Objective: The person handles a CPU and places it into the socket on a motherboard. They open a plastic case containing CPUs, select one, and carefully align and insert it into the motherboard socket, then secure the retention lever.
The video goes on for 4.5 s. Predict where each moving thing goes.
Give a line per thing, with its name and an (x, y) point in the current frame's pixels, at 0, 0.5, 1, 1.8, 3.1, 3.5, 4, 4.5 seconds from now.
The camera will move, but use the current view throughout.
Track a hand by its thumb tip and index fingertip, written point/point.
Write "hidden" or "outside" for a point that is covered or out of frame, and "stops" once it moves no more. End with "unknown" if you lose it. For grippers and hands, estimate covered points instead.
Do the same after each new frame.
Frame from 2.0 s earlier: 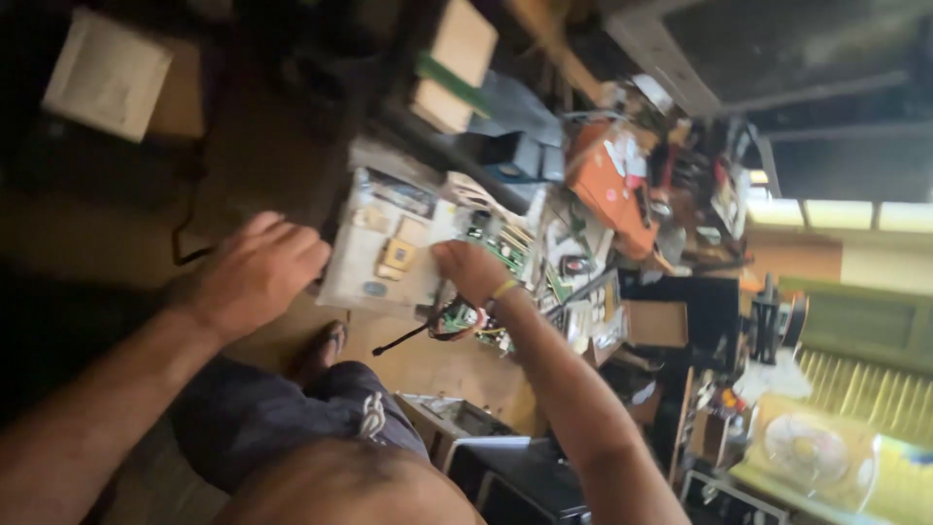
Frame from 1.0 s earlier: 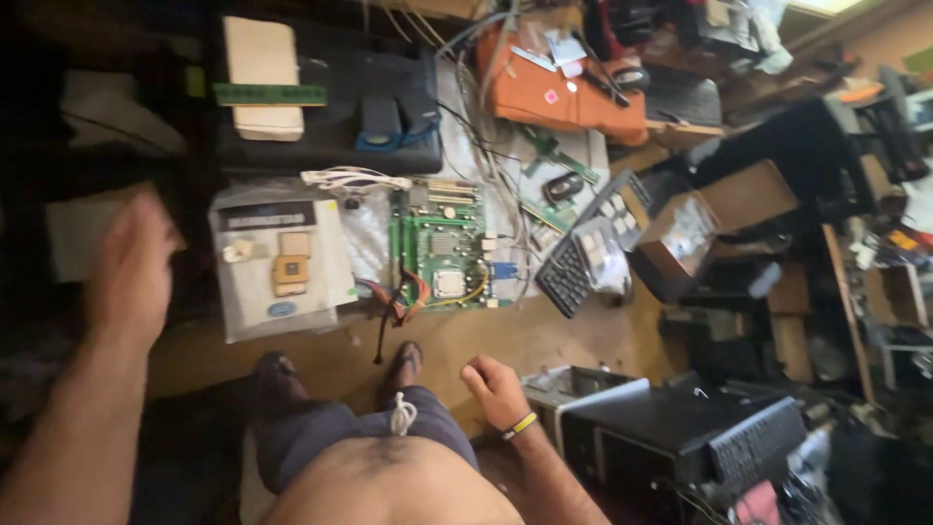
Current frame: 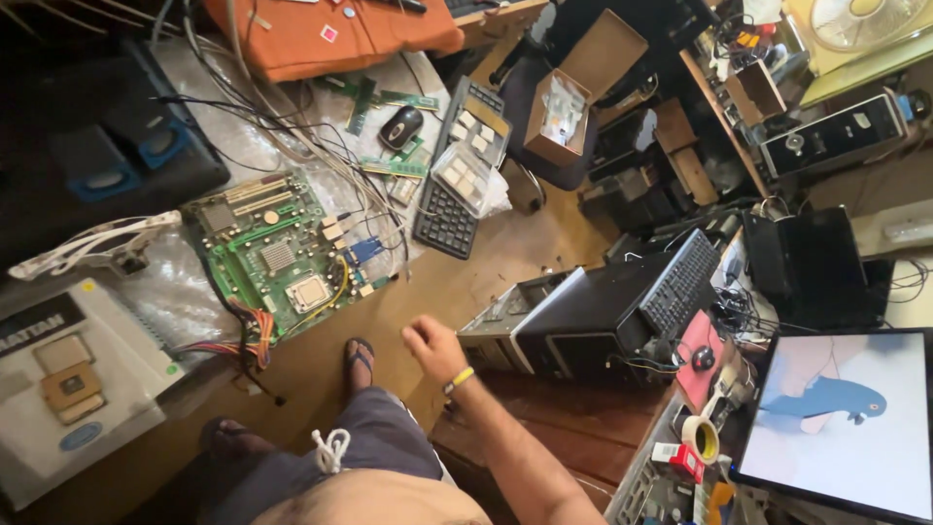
right hand: (404, 332)/(405, 333) (438, 228)/(441, 211) (434, 218)/(441, 216) (437, 220)/(436, 218) (435, 231)/(427, 223) (434, 231)/(428, 223) (428, 239)/(428, 220) (428, 241)/(427, 218)

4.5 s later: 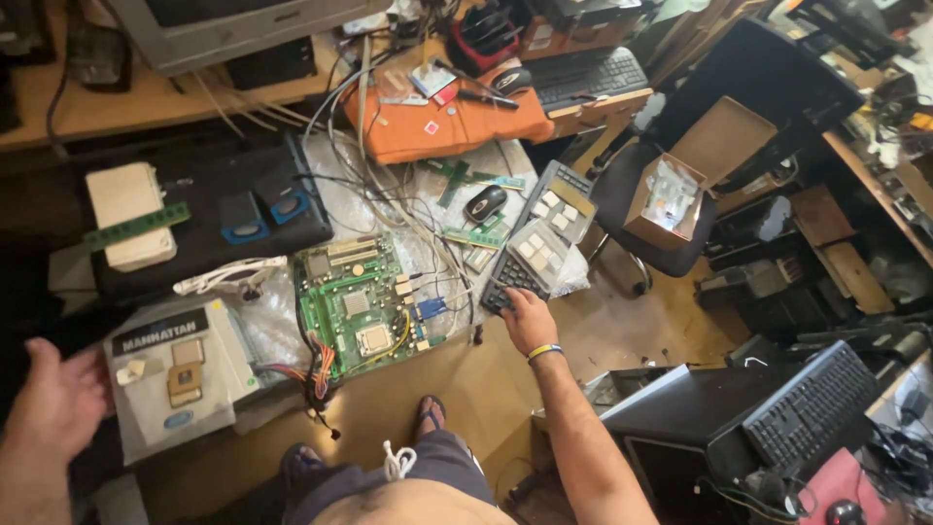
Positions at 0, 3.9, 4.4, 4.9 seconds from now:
clear plastic case of CPUs: (536, 251) (536, 251) (544, 256) (566, 243)
right hand: (504, 311)/(505, 288) (575, 265)/(575, 268) (559, 270)/(562, 271) (582, 261)/(587, 265)

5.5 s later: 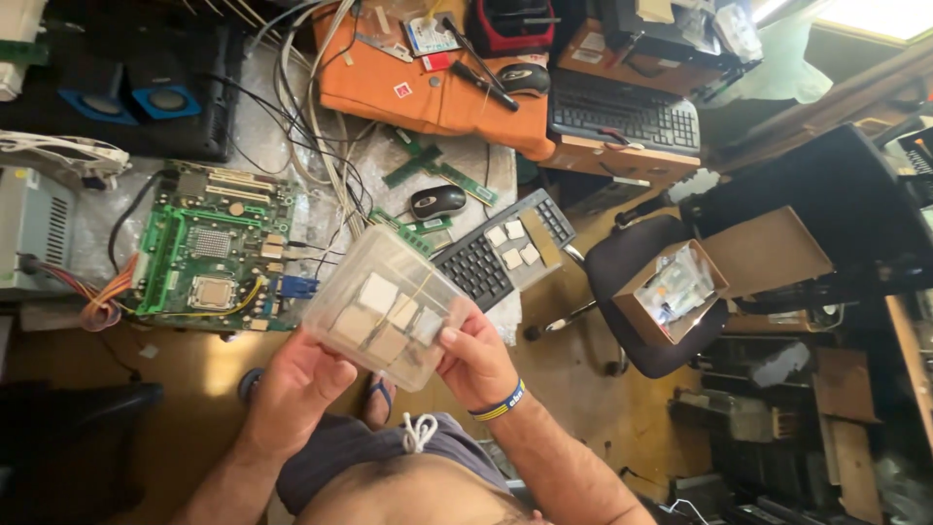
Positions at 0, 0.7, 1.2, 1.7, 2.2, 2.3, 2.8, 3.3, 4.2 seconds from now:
clear plastic case of CPUs: (385, 308) (338, 310) (334, 309) (334, 304) (332, 304) (330, 305) (334, 302) (287, 372) (233, 398)
left hand: (349, 369)/(368, 332) (315, 372)/(317, 338) (309, 367)/(307, 328) (305, 358)/(307, 317) (304, 371)/(303, 329) (302, 371)/(303, 338) (295, 359)/(300, 309) (260, 303)/(328, 279) (129, 339)/(290, 253)
right hand: (442, 334)/(451, 336) (409, 330)/(398, 300) (410, 328)/(398, 302) (415, 317)/(395, 300) (419, 323)/(401, 307) (415, 323)/(400, 308) (410, 330)/(399, 309) (341, 440)/(331, 427) (357, 420)/(343, 424)

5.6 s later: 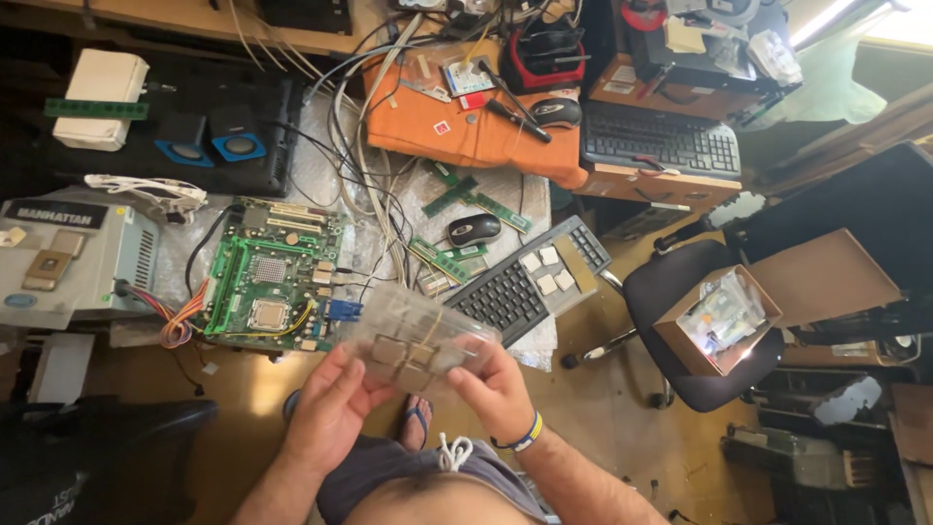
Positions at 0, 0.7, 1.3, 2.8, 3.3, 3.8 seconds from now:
clear plastic case of CPUs: (417, 343) (527, 378) (504, 318) stops
square CPU chip: (48, 264) (48, 264) (48, 264) (48, 264) (2, 260) outside
left hand: (361, 364)/(377, 346) (300, 433)/(303, 427) (298, 440)/(302, 431) (78, 282)/(20, 253) (28, 263)/outside outside
right hand: (450, 371)/(446, 352) (550, 393)/(540, 375) (515, 339)/(521, 343) unknown

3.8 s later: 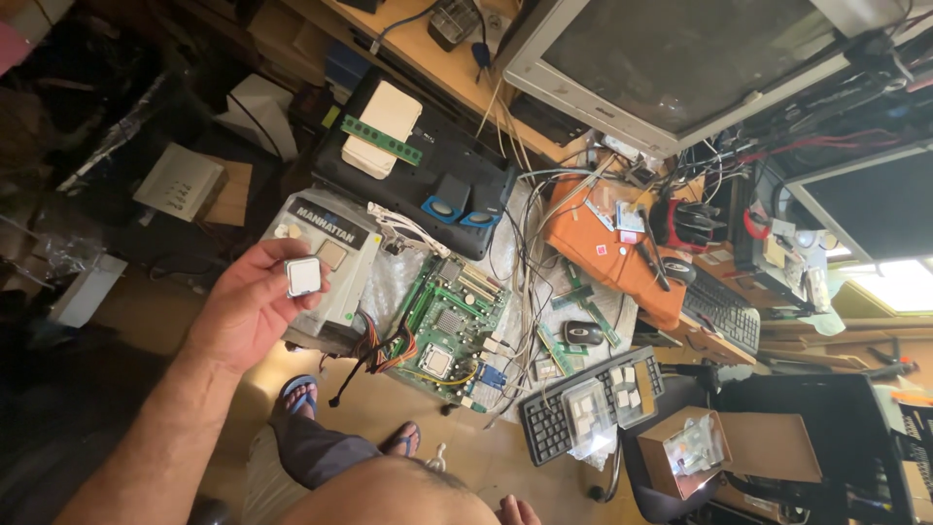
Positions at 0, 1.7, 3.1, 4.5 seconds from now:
square CPU chip: (303, 276) (363, 347) (658, 443) hidden
left hand: (288, 281)/(305, 251) (343, 367)/(365, 324) (360, 381)/(363, 365) (304, 350)/(310, 369)
right hand: (507, 494)/(498, 514) (500, 483)/(507, 466) (638, 441)/(654, 437) (675, 455)/(667, 459)

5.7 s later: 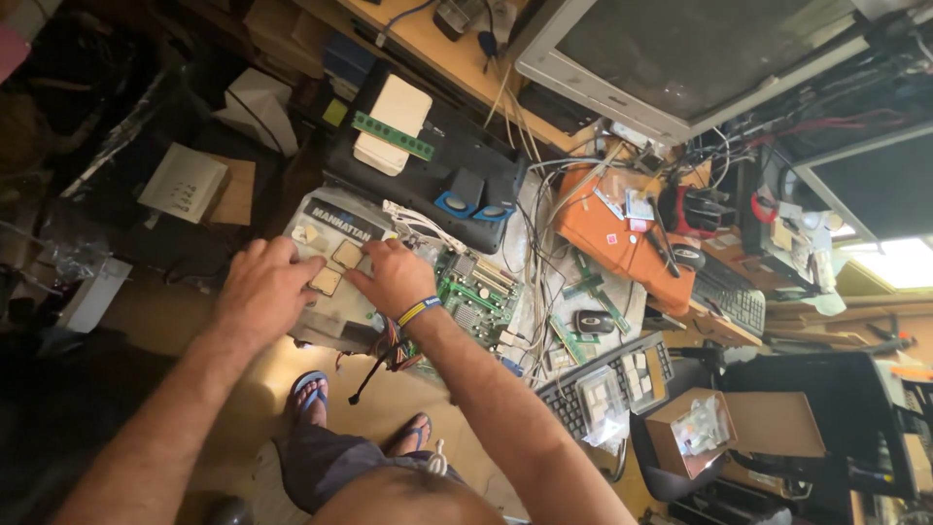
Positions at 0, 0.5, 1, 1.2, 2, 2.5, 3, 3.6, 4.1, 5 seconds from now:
square CPU chip: (347, 254) (434, 303) (690, 449) (691, 415) (691, 399) hidden hidden hidden hidden hidden
square CPU chip: (325, 280) (481, 325) (599, 359) (639, 371) (652, 387) hidden hidden hidden hidden hidden
right hand: (347, 275)/(364, 253) (406, 319)/(417, 296) (637, 442)/(651, 436) (647, 420)/(658, 416) (678, 442)/(686, 440) (611, 436)/(610, 432) (488, 382)/(491, 362) (296, 341)/(303, 228) (308, 315)/(298, 218) (313, 313)/(296, 220)

